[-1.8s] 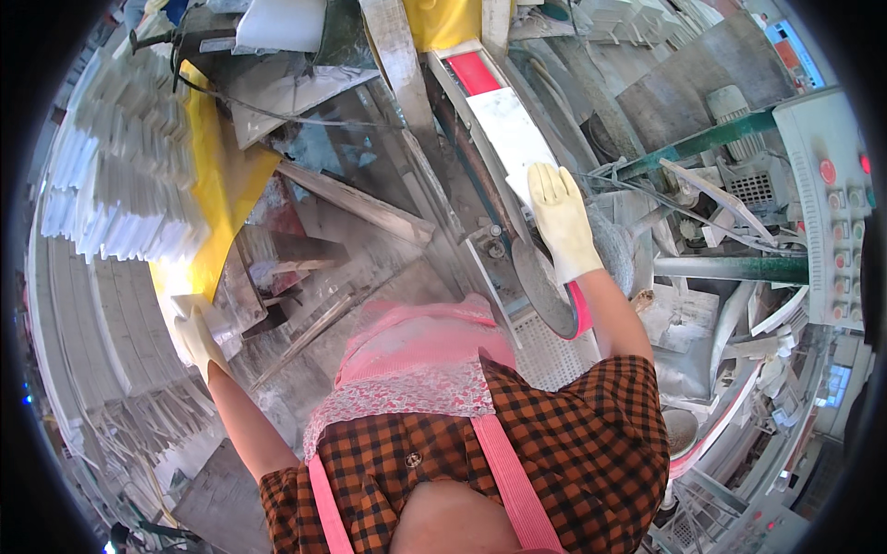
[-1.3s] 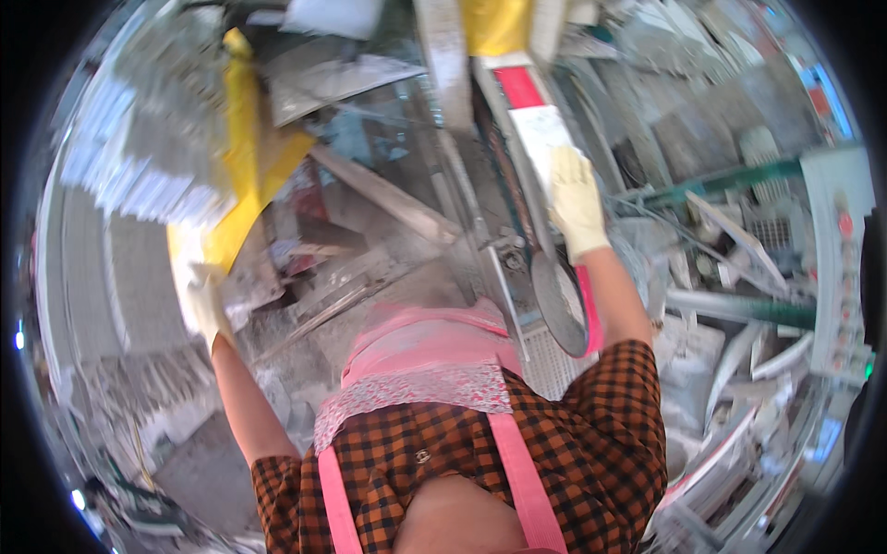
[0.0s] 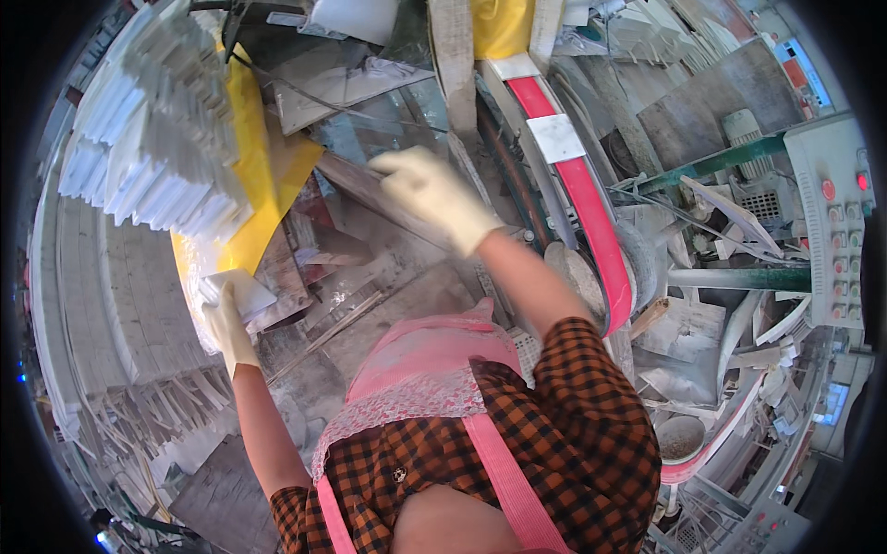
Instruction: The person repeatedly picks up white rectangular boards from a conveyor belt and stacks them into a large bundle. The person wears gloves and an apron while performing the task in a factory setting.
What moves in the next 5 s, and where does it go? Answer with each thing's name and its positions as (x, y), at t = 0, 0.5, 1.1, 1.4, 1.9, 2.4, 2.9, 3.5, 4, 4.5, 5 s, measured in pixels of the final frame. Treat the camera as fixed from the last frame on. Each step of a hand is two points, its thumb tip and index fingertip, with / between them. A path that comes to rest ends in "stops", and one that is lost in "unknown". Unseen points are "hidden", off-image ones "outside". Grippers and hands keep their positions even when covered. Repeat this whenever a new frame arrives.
stack of white tiles: (238, 295) (230, 297) (231, 289) (228, 292) (237, 302) (233, 310) (230, 298) (229, 282) (230, 287) (257, 293) (247, 285)
white square tile: (556, 137) (552, 136) (256, 255) hidden hidden hidden hidden hidden hidden hidden hidden
white square tile: (514, 66) (514, 66) (514, 66) (514, 66) (514, 72) (538, 114) (559, 146) (259, 249) hidden hidden hidden
left hand: (227, 283)/(220, 291) (223, 287)/(225, 283) (237, 263)/(237, 281) (245, 277)/(235, 271) (229, 292)/(206, 303) (221, 298)/(203, 305) (238, 279)/(225, 282) (239, 268)/(215, 288) (246, 279)/(227, 306) (251, 277)/(243, 294) (235, 288)/(244, 303)
right hand: (394, 186)/(383, 167) (555, 150)/(547, 123) (261, 255)/(264, 255) (236, 289)/(226, 274) (495, 72)/(502, 68) (522, 132)/(535, 103) (561, 156)/(556, 133) (270, 246)/(272, 254) (270, 327)/(251, 278) (299, 277)/(290, 269) (254, 254)/(248, 244)

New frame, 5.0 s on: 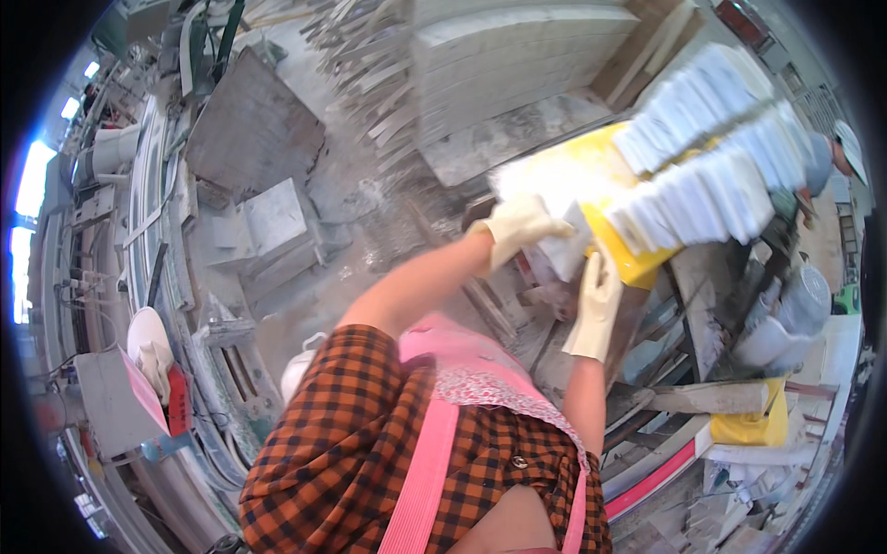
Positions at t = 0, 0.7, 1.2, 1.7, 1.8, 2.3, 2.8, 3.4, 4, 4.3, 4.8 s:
stack of white tiles: (565, 242) (283, 195) (264, 251) (289, 235) (293, 231) (297, 204) (366, 130) outside outside outside outside
dark worn plank: (492, 307) (492, 307) (444, 269) (464, 287) (476, 290) (472, 299) (482, 275) hidden hidden hidden hidden
left hand: (570, 236)/(538, 227) (281, 183)/(283, 194) (257, 236)/(263, 251) (286, 220)/(287, 235) (290, 216)/(291, 231) (295, 190)/(293, 204) (363, 127)/(351, 129) outside outside outside outside
right hand: (595, 254)/(597, 240) (450, 265)/(462, 247) (468, 296)/(470, 292) (491, 331)/(494, 334) (497, 337)/(500, 340) (495, 354)/(501, 357) (471, 313)/(481, 317) (524, 91)/(528, 93) (582, 61)/(578, 66) (591, 64)/(585, 71) (602, 48)/(598, 53)

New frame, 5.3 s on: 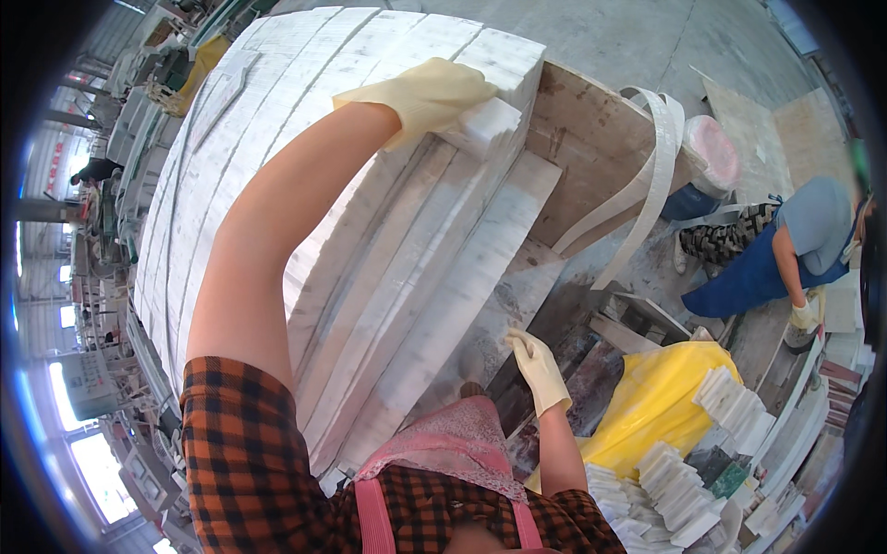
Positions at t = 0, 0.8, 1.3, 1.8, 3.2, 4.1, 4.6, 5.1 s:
stack of white tiles: (481, 125) (489, 123) (461, 107) (461, 107) (461, 107) hidden hidden hidden
long white foam strip: (663, 180) (663, 180) (663, 180) (661, 171) (466, 306) (468, 346) (468, 349) (501, 335)
long white foam strip: (619, 204) (619, 204) (619, 204) (629, 188) (457, 309) (459, 348) (447, 355) (447, 341)
left hand: (455, 114)/(476, 99) (458, 114)/(488, 81) (349, 176)/(352, 137) (345, 171)/(349, 135) (353, 462)/(341, 440) (362, 466)/(373, 469) (351, 461)/(354, 460) (358, 437)/(358, 436)
right hand: (516, 341)/(512, 332) (531, 271)/(529, 258) (509, 134)/(511, 130) (615, 157)/(632, 146) (441, 307)/(430, 302) (454, 333)/(453, 338) (464, 332)/(445, 334) (466, 382)/(443, 387)

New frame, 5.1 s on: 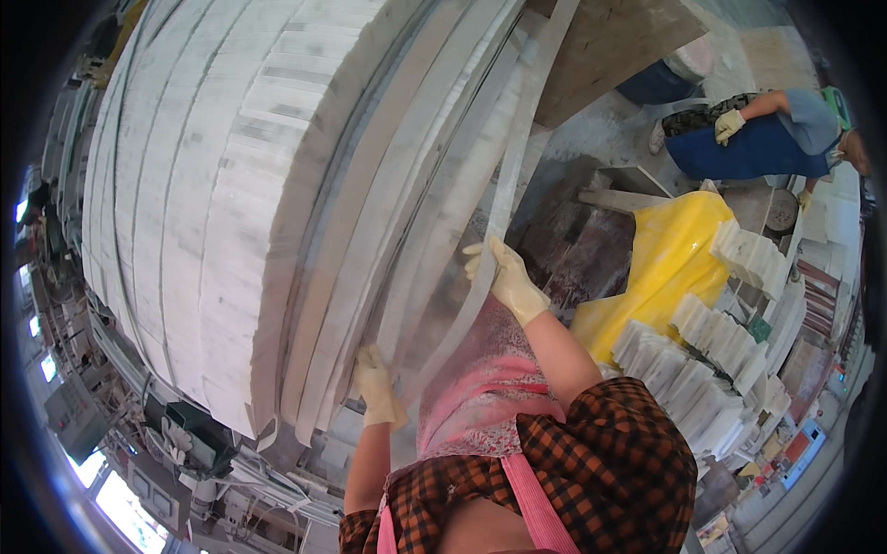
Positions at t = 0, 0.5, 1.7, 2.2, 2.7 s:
long white foam strip: (504, 201) (482, 229) (460, 208) (472, 209) (452, 230)
long white foam strip: (441, 222) (427, 233) (443, 217) (457, 206) (440, 226)
left hand: (371, 343)/(369, 344) (387, 330)/(379, 319) (380, 395)/(363, 377) (455, 273)/(434, 244) (448, 277)/(438, 247)
right hand: (498, 235)/(467, 250) (469, 278)/(442, 296) (469, 125)/(478, 98) (476, 122)/(485, 98) (443, 201)/(445, 168)

